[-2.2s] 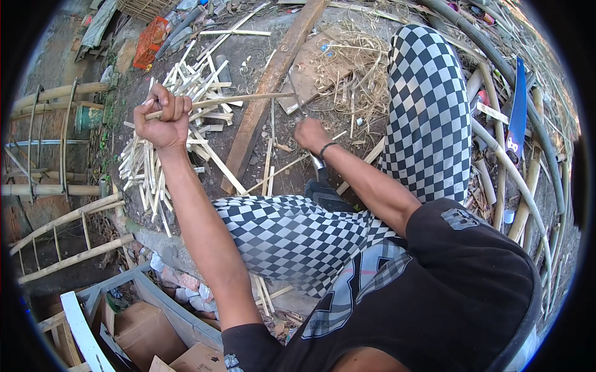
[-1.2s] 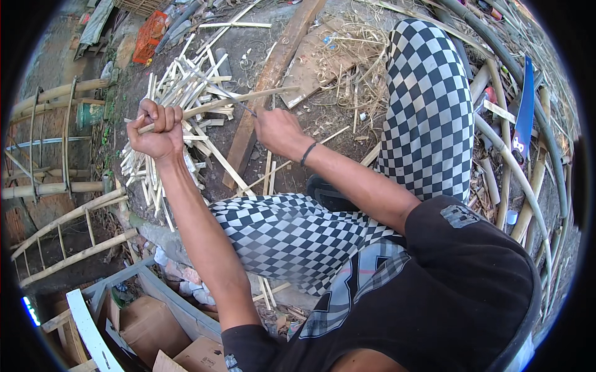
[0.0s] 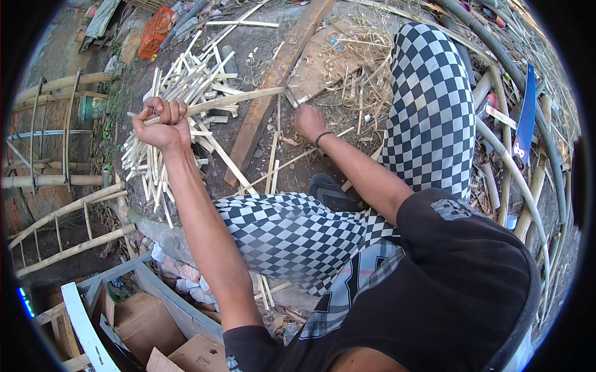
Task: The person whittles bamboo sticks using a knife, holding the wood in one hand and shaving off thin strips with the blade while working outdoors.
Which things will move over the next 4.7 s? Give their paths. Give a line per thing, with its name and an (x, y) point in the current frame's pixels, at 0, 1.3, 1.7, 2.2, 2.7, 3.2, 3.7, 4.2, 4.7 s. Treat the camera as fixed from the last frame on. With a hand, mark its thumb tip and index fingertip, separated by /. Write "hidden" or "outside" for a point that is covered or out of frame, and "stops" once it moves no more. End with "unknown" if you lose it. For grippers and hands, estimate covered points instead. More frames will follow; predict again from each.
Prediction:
long curved knife: (292, 99) (313, 118) (222, 115) (298, 109) (299, 120) (309, 114) stops
shaved bamboo strip: (216, 102) (220, 108) (218, 108) (216, 109) (212, 106) (183, 98) (194, 82) (196, 82) (203, 82)
left hand: (146, 106)/(157, 108) (143, 118)/(154, 117) unknown
right hand: (299, 111)/(301, 112) (313, 137)/(316, 130) (253, 131)/(259, 127) (298, 123)/(301, 122) (303, 131)/(306, 125) (260, 47)/(249, 10) (268, 9)/(279, 12) (267, 8)/(281, 14) (265, 15)/(280, 25)

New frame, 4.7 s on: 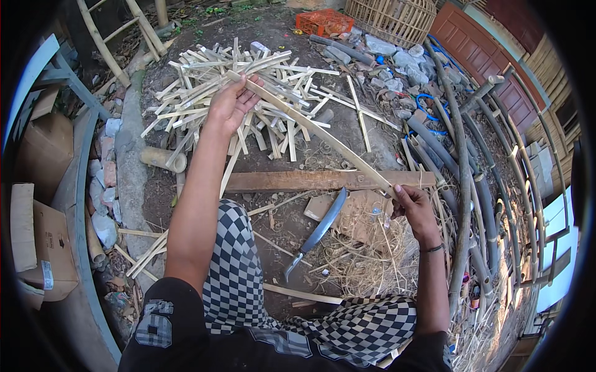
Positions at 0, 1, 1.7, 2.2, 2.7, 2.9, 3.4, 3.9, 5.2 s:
shaved bamboo strip: (313, 127) (290, 135) (287, 98) (182, 185) (170, 237) (179, 245) (179, 245) (179, 245) hidden
flat pale bamboo strip: (231, 165) (231, 165) (231, 165) (231, 165) (231, 165) (231, 165) (231, 165) (200, 175) (325, 145)
left hand: (244, 75)/(248, 72) (207, 78)/(211, 75) (189, 62)/(180, 56) (136, 206)/(137, 203) (119, 243)/(116, 246) (128, 227)/(114, 227) (216, 209)/(212, 206) (171, 203)/(171, 200) (325, 110)/(327, 103)
right hand: (397, 184)/(390, 196) (374, 194)/(371, 188) (353, 192)/(353, 173) (273, 211)/(273, 195) (264, 212)/(266, 199) (264, 213)/(266, 199) (269, 215)/(272, 201) (271, 213)/(273, 198) (300, 234)/(322, 233)

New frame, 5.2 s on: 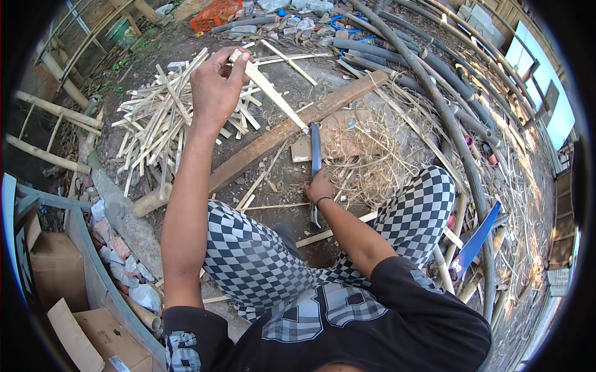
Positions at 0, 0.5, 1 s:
long curved knife: (316, 169) (355, 168) (352, 161)
flat pale bamboo strip: (270, 91) (272, 86) (269, 76)
left hand: (245, 57)/(245, 53) (246, 44)/(244, 40) (233, 40)/(232, 36)
right hand: (304, 183)/(322, 172) (354, 170)/(359, 167) (302, 113)/(322, 117)

